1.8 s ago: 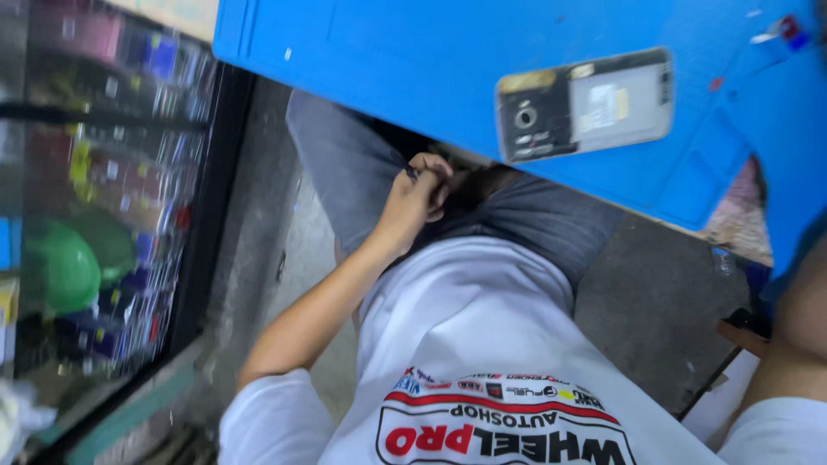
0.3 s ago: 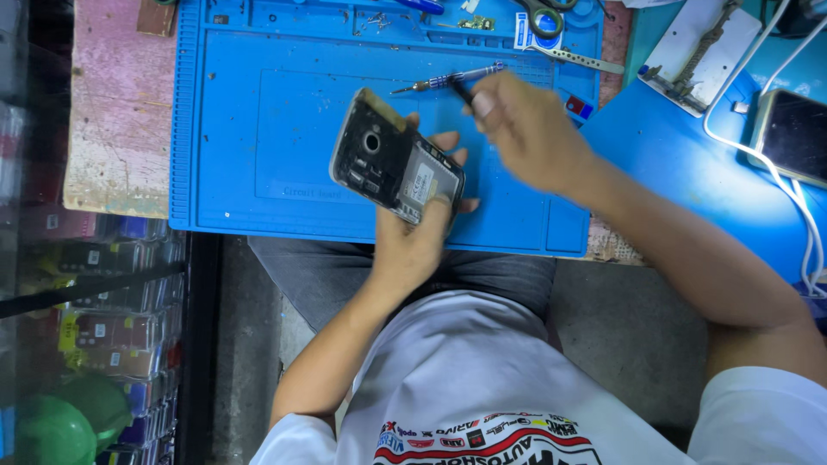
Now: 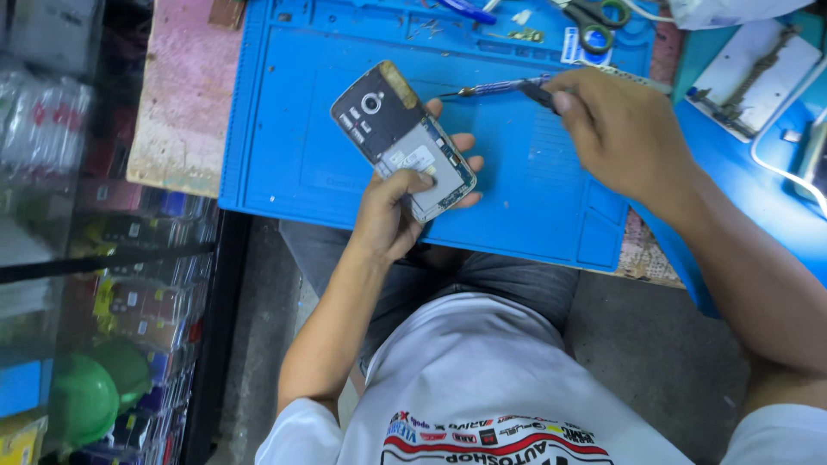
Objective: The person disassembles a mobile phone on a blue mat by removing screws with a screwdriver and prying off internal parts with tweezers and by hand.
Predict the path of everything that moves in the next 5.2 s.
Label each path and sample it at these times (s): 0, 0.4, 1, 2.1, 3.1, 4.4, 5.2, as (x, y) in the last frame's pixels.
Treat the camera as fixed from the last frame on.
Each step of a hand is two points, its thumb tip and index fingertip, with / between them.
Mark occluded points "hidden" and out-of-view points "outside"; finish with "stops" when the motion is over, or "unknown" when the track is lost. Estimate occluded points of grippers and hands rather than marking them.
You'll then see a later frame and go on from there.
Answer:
opened smartphone: (403, 142) (368, 129) (399, 145) (421, 150) (396, 142) (392, 133) (403, 135)
curved metal tweezers: (541, 96) (529, 188) (511, 315) (499, 124) hidden (523, 112) (497, 132)
black inner phone cover: (377, 110) (333, 103) (365, 114) (404, 109) (377, 102) (350, 102) (371, 96)
left hand: (424, 191)/(434, 106) (380, 181)/(390, 93) (418, 186)/(418, 108) (441, 196)/(455, 120) (411, 185)/(431, 96) (420, 147)/(400, 80) (430, 162)/(425, 96)
right hand: (560, 108)/(554, 99) (422, 236)/(421, 218) (475, 319)/(471, 312) (474, 132)/(473, 122) (460, 177)/(463, 145) (515, 104)/(519, 95) (477, 143)/(481, 130)

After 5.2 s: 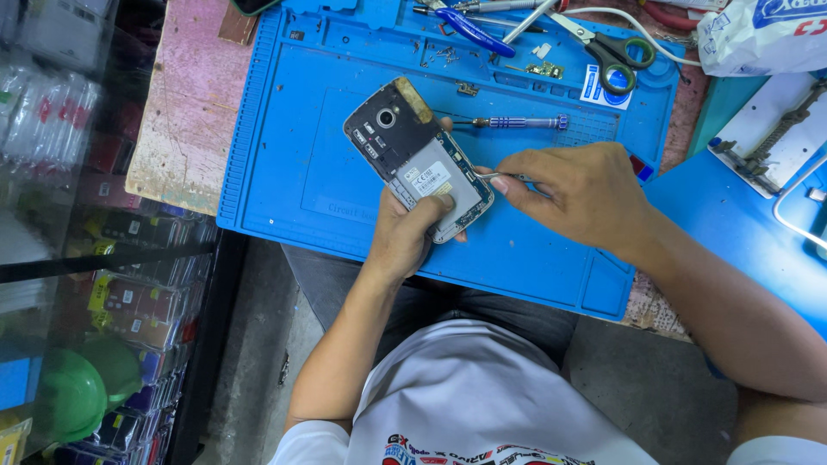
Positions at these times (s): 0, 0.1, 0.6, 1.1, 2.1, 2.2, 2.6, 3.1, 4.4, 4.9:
opened smartphone: (417, 160) (417, 158) (407, 163) (395, 150) (384, 147) (391, 150) (438, 154) (421, 149) (391, 150) (435, 166)
curved metal tweezers: (514, 177) (513, 176) (524, 157) (494, 207) (452, 223) (454, 224) (466, 234) (458, 224) (522, 159) (544, 146)
black inner phone cover: (390, 127) (389, 124) (372, 136) (373, 115) (368, 107) (376, 109) (437, 113) (416, 109) (362, 122) (429, 121)
left hand: (445, 200)/(445, 132) (448, 199)/(445, 129) (435, 203)/(427, 116) (390, 159)/(420, 112) (345, 147)/(433, 116) (356, 145)/(442, 122) (413, 143)/(478, 143) (393, 129)/(466, 135) (439, 175)/(422, 108) (441, 210)/(434, 136)
right hand: (493, 187)/(499, 173) (494, 185)/(499, 170) (510, 167)/(516, 154) (486, 214)/(488, 203) (466, 228)/(466, 215) (467, 231)/(468, 219) (493, 237)/(483, 231) (468, 221)/(470, 214) (518, 163)/(522, 154) (523, 152)/(527, 113)

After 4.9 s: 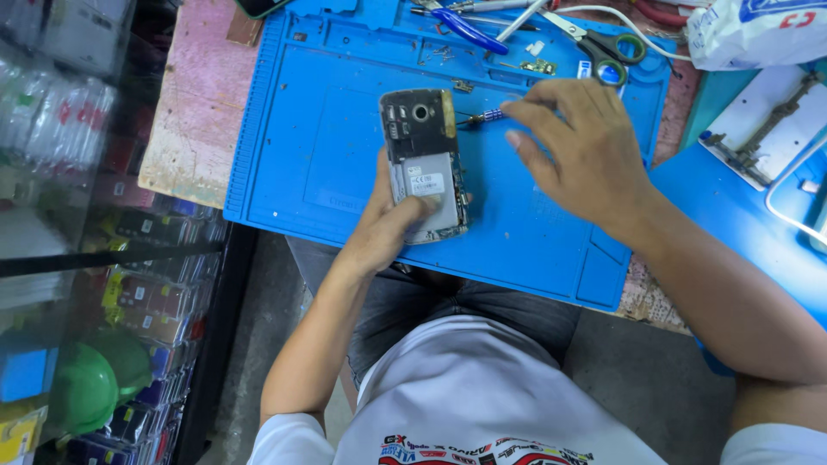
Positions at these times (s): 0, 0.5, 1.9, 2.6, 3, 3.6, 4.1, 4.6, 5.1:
opened smartphone: (424, 165) (480, 209) (490, 197) (511, 188) (504, 197) (512, 200) (519, 197) (524, 190) (524, 190)
curved metal tweezers: (527, 143) (550, 127) (576, 188) (544, 219) (528, 234) (517, 237) (517, 233) (515, 225) (661, 172)
black inner phone cover: (417, 123) (482, 167) (461, 195) (484, 187) (478, 195) (476, 197) (484, 198) (473, 146) (417, 329)
left hand: (430, 208)/(423, 137) (461, 249)/(479, 160) (456, 229)/(441, 152) (472, 226)/(471, 159) (468, 232)/(471, 164) (474, 233)/(468, 155) (491, 227)/(474, 158) (467, 149)/(457, 138) (390, 295)/(404, 280)
right hand: (508, 150)/(510, 113) (471, 203)/(480, 135) (581, 207)/(583, 188) (579, 233)/(568, 221) (535, 243)/(544, 235) (520, 254)/(540, 256) (515, 245)/(533, 245) (516, 240)/(532, 242) (669, 207)/(671, 199)

